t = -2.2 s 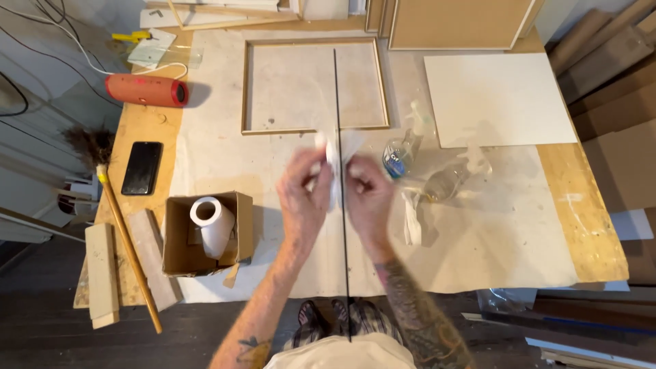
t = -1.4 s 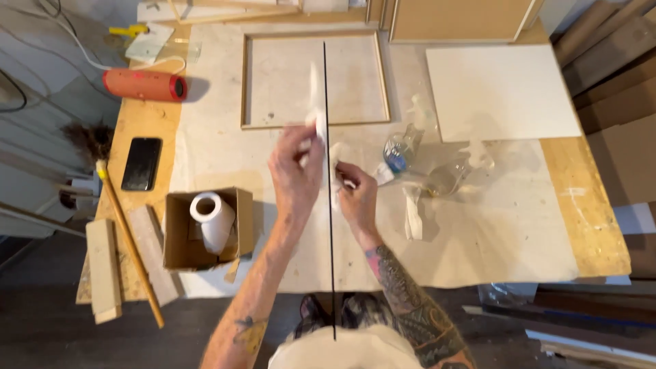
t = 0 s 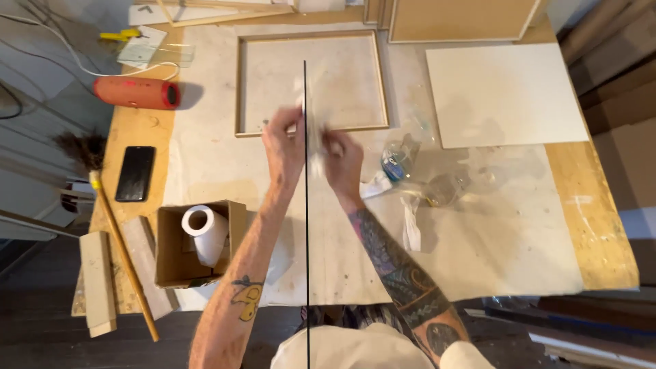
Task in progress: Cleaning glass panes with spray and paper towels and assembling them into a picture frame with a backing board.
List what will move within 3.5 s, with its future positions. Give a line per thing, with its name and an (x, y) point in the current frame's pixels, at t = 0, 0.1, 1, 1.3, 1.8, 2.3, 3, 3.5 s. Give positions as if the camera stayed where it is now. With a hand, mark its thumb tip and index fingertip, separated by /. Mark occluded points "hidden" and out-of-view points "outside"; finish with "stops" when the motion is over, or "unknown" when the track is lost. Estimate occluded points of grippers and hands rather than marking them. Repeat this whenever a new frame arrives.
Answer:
clear glass pane: (311, 210) (309, 210) (327, 206) (322, 210) (319, 207) (312, 208) (277, 221) (275, 227)
white paper towel: (299, 100) (297, 96) (311, 89) (309, 81) (311, 120) (304, 154) (229, 234) (249, 217)
crumpled white paper towel: (317, 152) (318, 152) (338, 71) (330, 77) (330, 95) (323, 188) (319, 245) (338, 248)
left hand: (305, 117)/(309, 109) (303, 112)/(308, 104) (315, 116)/(318, 107) (313, 98)/(317, 90) (313, 129)/(316, 124) (309, 163)/(311, 149) (242, 233)/(240, 232) (250, 231)/(246, 238)
right hand: (322, 138)/(323, 130) (323, 144)/(323, 136) (329, 87)/(330, 76) (324, 94)/(325, 83) (325, 108)/(329, 96) (325, 185)/(327, 174) (314, 245)/(315, 239) (339, 241)/(338, 231)

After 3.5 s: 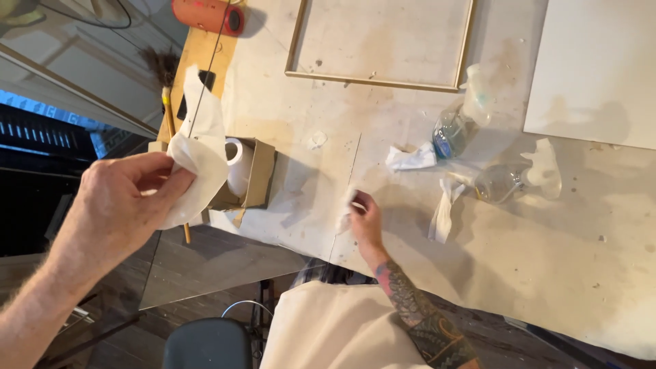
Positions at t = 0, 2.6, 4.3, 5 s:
clear glass pane: (264, 174) outside (189, 144) (259, 164)
white paper towel: (198, 159) hidden outside (184, 78)
crumpled white paper towel: (346, 210) (149, 8) (324, 147) (349, 209)
right hand: (349, 203)/(351, 193) (152, 1)/outside (330, 139)/(332, 136) (354, 218)/(351, 222)

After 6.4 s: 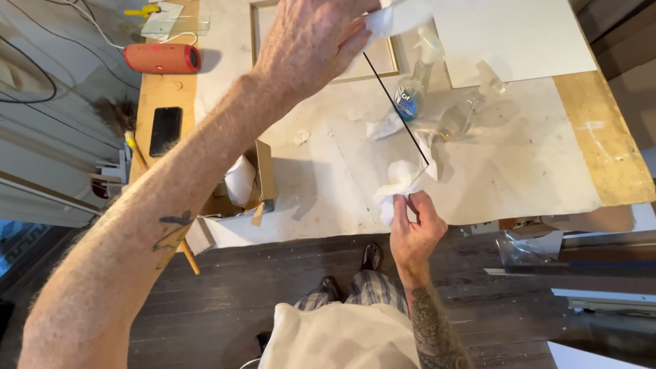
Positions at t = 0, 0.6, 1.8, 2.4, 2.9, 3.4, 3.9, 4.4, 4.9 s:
clear glass pane: (379, 118) (370, 102) (373, 92) (375, 90) (373, 92) (372, 94) (374, 97) (375, 98) (369, 104)
white paper towel: (395, 17) (364, 54) (383, 43) (382, 45) (381, 51) (378, 53) (376, 55) stops
crumpled white paper towel: (399, 189) (427, 164) (452, 124) (435, 145) (435, 146) (455, 122) (434, 144) (439, 140) (427, 152)
left hand: (365, 25)/(370, 10) (353, 49)/(357, 46) (365, 51)/(369, 41) (362, 45)/(375, 34) (364, 53)/(369, 47) (367, 51)/(366, 48) (362, 50)/(362, 49) (367, 54)/(361, 55) (359, 58)/(364, 51)
right hand: (400, 195)/(405, 190) (428, 174)/(427, 175) (451, 128)/(457, 113) (435, 147)/(438, 144) (436, 151)/(440, 143) (455, 122)/(463, 121) (436, 151)/(436, 150) (436, 144)/(438, 147) (426, 158)/(427, 153)

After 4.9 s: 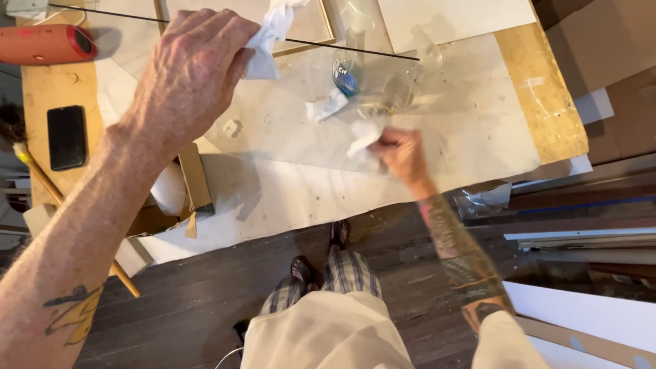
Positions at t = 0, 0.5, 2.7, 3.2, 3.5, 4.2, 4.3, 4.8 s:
clear glass pane: (275, 103) (279, 102) (447, 6) outside outside (490, 109) (485, 106) outside
white paper towel: (266, 43) (268, 46) hidden hidden hidden outside outside outside
crumpled white paper towel: (365, 137) (360, 157) (388, 161) (409, 144) (423, 131) (416, 231) (415, 233) (383, 146)
right hand: (364, 145)/(365, 138) (358, 162)/(360, 159) (404, 178)/(404, 156) (417, 158)/(423, 148) (431, 147)/(440, 130) (428, 250)/(430, 231) (426, 250)/(428, 232) (401, 154)/(399, 143)

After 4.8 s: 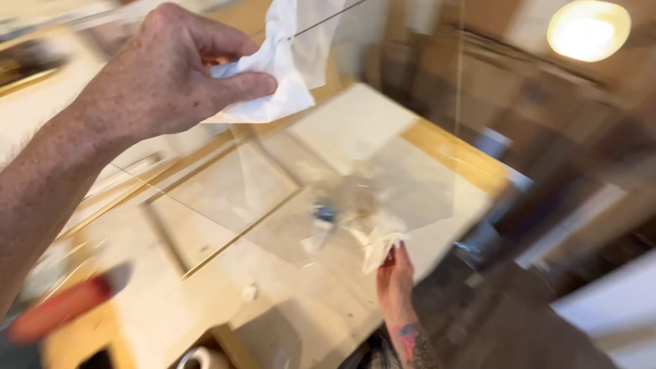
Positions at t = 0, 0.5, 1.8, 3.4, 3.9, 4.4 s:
clear glass pane: (318, 159) (147, 252) outside outside (15, 346) (144, 281)
white paper towel: (269, 82) outside hidden hidden hidden outside
crumpled white paper towel: (382, 244) (284, 218) (210, 262) hidden hidden (241, 207)
left hand: (265, 83)/(251, 92) outside unknown
right hand: (398, 242)/(392, 236) (288, 212)/(281, 208) (207, 254)/(198, 267) unknown

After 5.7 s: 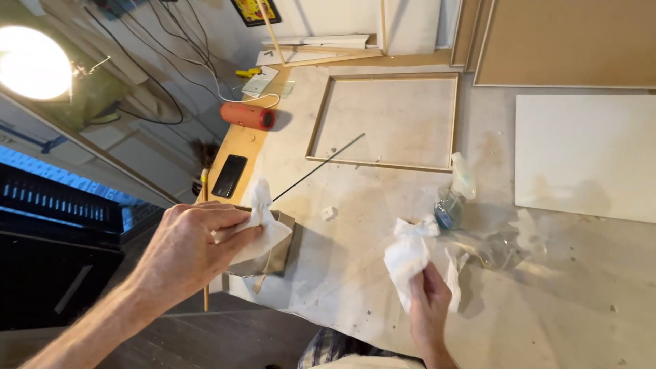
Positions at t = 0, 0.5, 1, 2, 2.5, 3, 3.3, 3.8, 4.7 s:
clear glass pane: (308, 246) (275, 242) (291, 234) (312, 222) (309, 221) (317, 224) (316, 226) (311, 226) (317, 227)
white paper towel: (258, 228) (277, 213) (267, 216) (335, 151) (339, 136) (352, 130) (350, 121) (340, 129) (341, 125)
crumpled white paper towel: (407, 261) (310, 237) (316, 237) (346, 171) (358, 128) (366, 135) (374, 121) (367, 133) (375, 119)
left hand: (259, 234)/(255, 224) (282, 225)/(277, 231) (263, 210)/(280, 205) (329, 187)/(336, 175) (331, 162)/(345, 155) (341, 171)/(346, 176) (340, 163)/(340, 169) (339, 151)/(344, 147) (348, 149)/(354, 140)
right hand: (411, 267)/(405, 274) (309, 239)/(313, 220) (311, 240)/(314, 232) (345, 176)/(348, 168) (344, 160)/(351, 149) (351, 171)/(356, 149) (364, 156)/(367, 140) (357, 149)/(360, 142) (363, 146)/(363, 133)

